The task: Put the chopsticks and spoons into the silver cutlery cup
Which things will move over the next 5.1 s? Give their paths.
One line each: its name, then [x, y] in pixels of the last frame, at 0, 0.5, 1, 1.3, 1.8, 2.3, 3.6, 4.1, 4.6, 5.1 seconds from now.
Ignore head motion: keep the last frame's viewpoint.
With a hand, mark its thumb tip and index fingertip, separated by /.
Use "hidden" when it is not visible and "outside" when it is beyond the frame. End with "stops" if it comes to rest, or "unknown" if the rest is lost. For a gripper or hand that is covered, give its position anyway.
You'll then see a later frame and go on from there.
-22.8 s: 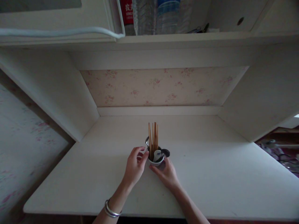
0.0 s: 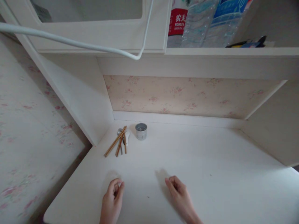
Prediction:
bunch of wooden chopsticks: [118, 141] [118, 141] [118, 141] [118, 141] [118, 141] [118, 141] [118, 141] [121, 141] [128, 169] [138, 172]
white ceramic spoon: [127, 138] [127, 138] [127, 138] [127, 138] [127, 138] [127, 138] [127, 138] [129, 137] [139, 162] [149, 168]
larger metal spoon: [121, 144] [121, 144] [121, 144] [121, 144] [121, 144] [121, 144] hidden hidden [133, 153] [142, 159]
left hand: [124, 184]/[121, 185] [134, 187]/[125, 201] [140, 190]/[132, 203] [141, 190]/[132, 203] [140, 190]/[132, 203] [140, 190]/[132, 203] [127, 150]/[124, 149] [129, 141]/[128, 135] [139, 170]/[139, 158] [132, 154]/[129, 149]
right hand: [166, 178]/[169, 187] [166, 188]/[173, 202] [164, 189]/[169, 203] [163, 190]/[168, 202] [163, 190]/[167, 202] [163, 191]/[167, 203] [147, 146]/[148, 142] [172, 185]/[171, 189] [175, 192]/[173, 195] [174, 188]/[173, 192]

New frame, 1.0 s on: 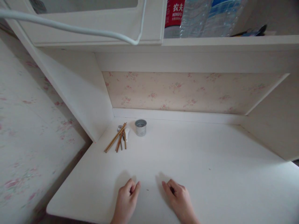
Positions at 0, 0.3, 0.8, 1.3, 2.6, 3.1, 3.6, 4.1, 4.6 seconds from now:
long thin metal spoon: hidden hidden hidden hidden hidden hidden [122, 140] [122, 138] [128, 144]
bunch of wooden chopsticks: [118, 138] [118, 138] [118, 138] [118, 138] [118, 138] [121, 137] [128, 163] [137, 166] [137, 166]
white ceramic spoon: [127, 134] [127, 134] [127, 134] [127, 134] [127, 134] [128, 133] [139, 157] [149, 163] [149, 163]
larger metal spoon: [121, 140] [121, 140] [121, 140] [121, 140] hidden hidden [133, 148] [142, 154] [142, 154]
left hand: [140, 183]/[132, 195] [140, 183]/[132, 195] [140, 183]/[132, 195] [140, 183]/[132, 195] [126, 145]/[124, 144] [129, 137]/[127, 131] [139, 164]/[138, 153] [132, 149]/[129, 144] [121, 156]/[125, 152]
right hand: [163, 182]/[168, 195] [163, 183]/[167, 195] [162, 183]/[166, 195] [162, 183]/[166, 195] [146, 141]/[148, 137] [172, 179]/[170, 182] [174, 185]/[172, 188] [173, 181]/[172, 185] [170, 174]/[168, 177]

